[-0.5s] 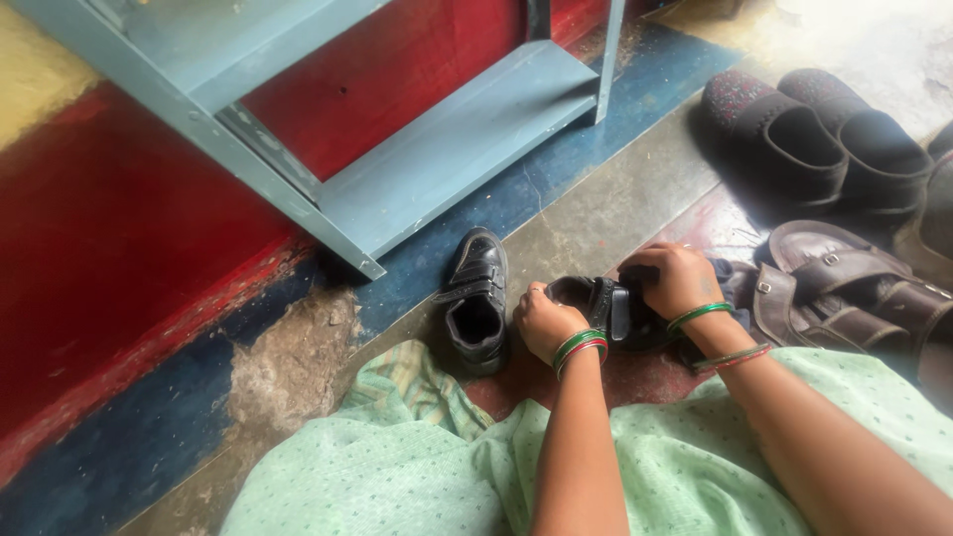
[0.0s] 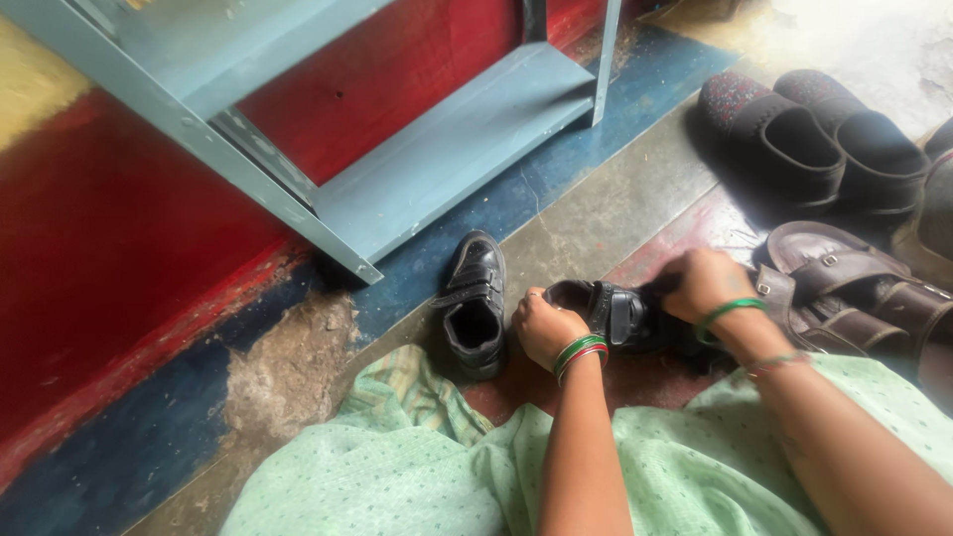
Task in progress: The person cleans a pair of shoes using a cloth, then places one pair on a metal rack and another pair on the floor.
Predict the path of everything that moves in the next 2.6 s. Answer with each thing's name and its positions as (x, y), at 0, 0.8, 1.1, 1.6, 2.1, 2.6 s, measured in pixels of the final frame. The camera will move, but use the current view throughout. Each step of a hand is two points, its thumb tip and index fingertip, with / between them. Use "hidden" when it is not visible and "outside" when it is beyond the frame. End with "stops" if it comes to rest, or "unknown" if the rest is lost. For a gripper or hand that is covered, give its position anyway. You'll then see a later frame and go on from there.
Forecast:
black leather strap shoe: (614, 316) (621, 308) (623, 301) (607, 320) (570, 278) (572, 271)
dark navy cloth: (688, 316) (733, 289) (751, 276) (651, 273) (721, 272) (646, 300)
left hand: (548, 308)/(546, 296) (558, 317)/(551, 295) (561, 321)/(553, 296) (568, 317)/(559, 298) (556, 313)/(531, 320) (584, 300)/(544, 267)
right hand: (675, 296)/(659, 280) (756, 263)/(738, 234) (783, 230)/(785, 207) (601, 291)/(593, 271) (732, 229)/(741, 222) (606, 302)/(606, 267)

